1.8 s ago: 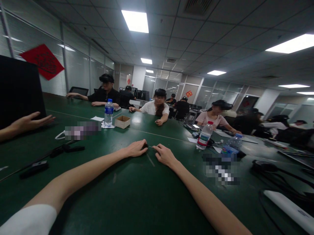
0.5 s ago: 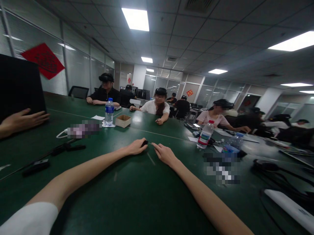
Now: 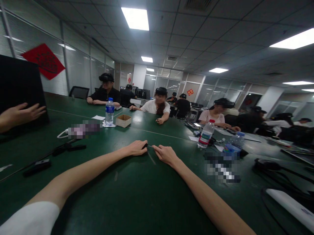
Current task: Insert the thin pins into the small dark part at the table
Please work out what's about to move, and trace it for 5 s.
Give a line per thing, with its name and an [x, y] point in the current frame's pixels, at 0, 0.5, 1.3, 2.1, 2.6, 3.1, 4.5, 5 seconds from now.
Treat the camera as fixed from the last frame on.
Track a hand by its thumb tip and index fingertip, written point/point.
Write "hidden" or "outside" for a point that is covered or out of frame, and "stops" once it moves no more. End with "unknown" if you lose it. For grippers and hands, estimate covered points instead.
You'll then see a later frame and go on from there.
left hand: [147, 148]/[147, 146] [126, 134]/[123, 133] [113, 130]/[109, 130] stops

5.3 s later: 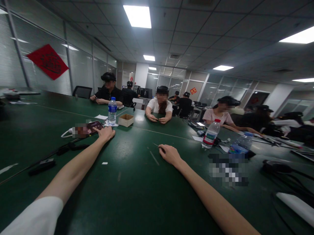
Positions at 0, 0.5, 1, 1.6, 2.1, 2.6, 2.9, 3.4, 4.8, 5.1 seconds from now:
left hand: [114, 130]/[111, 130] [115, 130]/[111, 130] [116, 130]/[111, 130] [115, 130]/[112, 129] [115, 130]/[112, 129] [115, 130]/[112, 130] [115, 131]/[112, 129] [115, 131]/[112, 130] [152, 145]/[153, 145] [153, 146]/[153, 146]

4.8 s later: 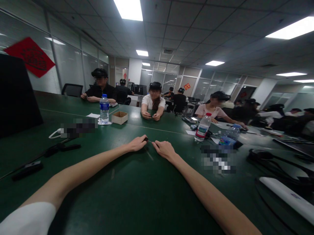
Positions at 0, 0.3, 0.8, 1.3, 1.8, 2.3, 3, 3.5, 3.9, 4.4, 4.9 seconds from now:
small black rectangular part: [145, 139] [146, 140] [146, 140] [145, 142] stops

